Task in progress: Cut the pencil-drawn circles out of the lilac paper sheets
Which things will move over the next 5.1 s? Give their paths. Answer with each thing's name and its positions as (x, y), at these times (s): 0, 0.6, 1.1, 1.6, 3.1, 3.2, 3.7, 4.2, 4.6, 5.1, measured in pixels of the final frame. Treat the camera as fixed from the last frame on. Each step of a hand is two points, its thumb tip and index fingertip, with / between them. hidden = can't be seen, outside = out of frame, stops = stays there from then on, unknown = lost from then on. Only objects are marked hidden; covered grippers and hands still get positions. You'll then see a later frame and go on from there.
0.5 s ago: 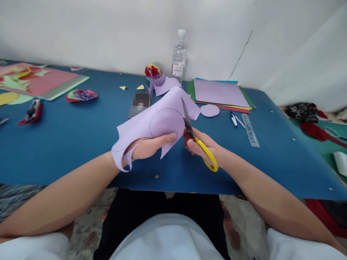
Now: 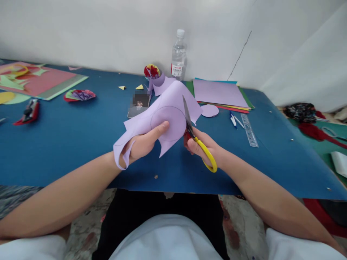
lilac paper sheet with drawn circles: (154, 120) (152, 120) (150, 120) (151, 121) (153, 115) stops

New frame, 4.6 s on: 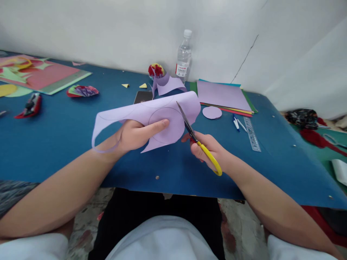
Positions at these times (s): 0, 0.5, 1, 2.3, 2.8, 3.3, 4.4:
lilac paper sheet with drawn circles: (155, 116) (155, 115) (155, 114) (152, 115) (168, 107) (165, 109) (163, 114)
yellow and red handled scissors: (196, 140) (196, 140) (196, 140) (196, 140) (202, 133) (196, 138) (196, 138)
left hand: (171, 122)/(166, 118) (172, 122)/(169, 118) (169, 122)/(167, 117) (168, 118)/(165, 118) (165, 167)/(171, 138) (174, 121)/(162, 135) (176, 124)/(162, 137)
right hand: (188, 143)/(181, 145) (186, 143)/(182, 146) (187, 145)/(183, 147) (188, 145)/(190, 150) (191, 135)/(192, 141) (185, 142)/(186, 145) (192, 139)/(182, 147)

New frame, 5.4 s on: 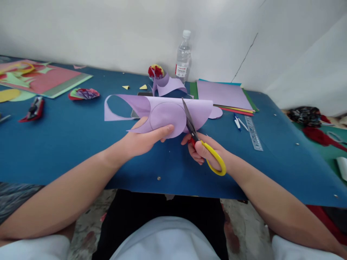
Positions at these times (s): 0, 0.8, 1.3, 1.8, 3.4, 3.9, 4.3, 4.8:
yellow and red handled scissors: (197, 138) (198, 139) (198, 138) (198, 139) (194, 146) (193, 148) (192, 147) (194, 142)
right hand: (193, 142)/(183, 145) (193, 144)/(182, 145) (193, 144)/(183, 146) (191, 144)/(186, 145) (177, 155)/(184, 148) (177, 156)/(185, 149) (178, 155)/(183, 147) (178, 152)/(183, 145)

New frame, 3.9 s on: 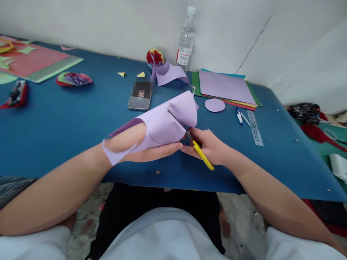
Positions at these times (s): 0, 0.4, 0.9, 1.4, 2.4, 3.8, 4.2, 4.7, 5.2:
yellow and red handled scissors: (193, 142) (192, 141) (194, 135) (195, 136) (197, 133) stops
right hand: (177, 150)/(185, 143) (177, 149)/(183, 140) (178, 146)/(183, 138) (177, 146)/(183, 139) (191, 135)/(182, 139) stops

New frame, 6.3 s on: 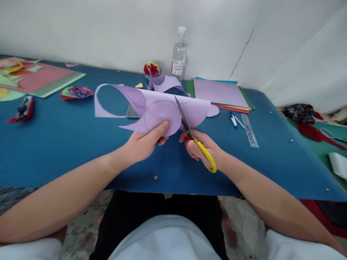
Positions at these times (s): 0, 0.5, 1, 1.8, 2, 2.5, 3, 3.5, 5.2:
lilac paper sheet with drawn circles: (161, 110) (160, 108) (159, 106) (158, 106) (158, 107) (157, 110) (154, 117) (155, 121) hidden
yellow and red handled scissors: (192, 137) (193, 137) (192, 138) (192, 138) (191, 139) (190, 140) (187, 143) (187, 146) (183, 148)
left hand: (176, 120)/(163, 141) (175, 118)/(162, 138) (168, 115)/(159, 136) (176, 122)/(160, 138) (175, 123)/(160, 138) (175, 125)/(160, 139) (174, 131)/(162, 144) (176, 139)/(174, 145) unknown
right hand: (184, 141)/(181, 143) (184, 140)/(181, 144) (183, 141)/(182, 145) (182, 142)/(182, 147) (182, 142)/(181, 148) (182, 144)/(180, 148) (172, 153)/(177, 150) (171, 156)/(176, 150) (170, 162)/(184, 152)

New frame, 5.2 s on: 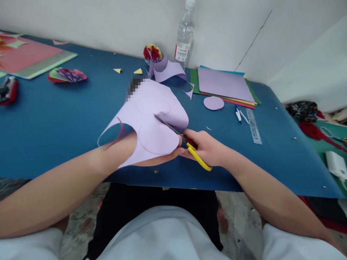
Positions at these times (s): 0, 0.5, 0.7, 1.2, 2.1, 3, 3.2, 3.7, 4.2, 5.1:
lilac paper sheet with drawn circles: hidden (150, 104) (152, 102) (155, 103) (160, 100) (163, 103) (162, 103) (159, 110) (159, 108) (165, 105)
yellow and red handled scissors: (185, 142) (190, 136) (190, 135) (192, 135) (194, 134) (194, 132) (194, 133) (189, 139) (192, 134) (192, 134)
right hand: (172, 155)/(186, 146) (173, 146)/(180, 137) (174, 145)/(180, 137) (181, 141)/(177, 138) (197, 128)/(170, 135) (189, 134)/(175, 137) (185, 136)/(175, 136) (172, 148)/(177, 142) (179, 139)/(176, 137) (191, 135)/(177, 142)

